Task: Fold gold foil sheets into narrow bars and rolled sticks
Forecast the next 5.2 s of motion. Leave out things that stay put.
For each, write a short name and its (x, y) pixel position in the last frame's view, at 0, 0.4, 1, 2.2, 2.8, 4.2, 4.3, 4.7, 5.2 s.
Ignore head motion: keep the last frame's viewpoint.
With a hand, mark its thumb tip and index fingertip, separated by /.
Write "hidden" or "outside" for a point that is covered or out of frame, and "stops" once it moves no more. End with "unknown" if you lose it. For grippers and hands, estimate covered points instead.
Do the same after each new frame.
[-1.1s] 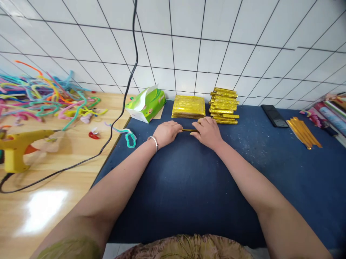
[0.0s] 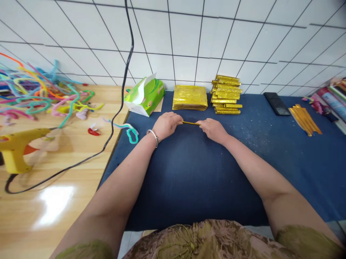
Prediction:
left hand: (181, 122)/(182, 122) (181, 122)/(182, 122) (181, 123)/(183, 122) (180, 121)/(181, 120) (181, 122)/(182, 121) (180, 122)/(181, 122) (180, 122)/(181, 122) (188, 126)/(189, 124) (192, 128)/(192, 129)

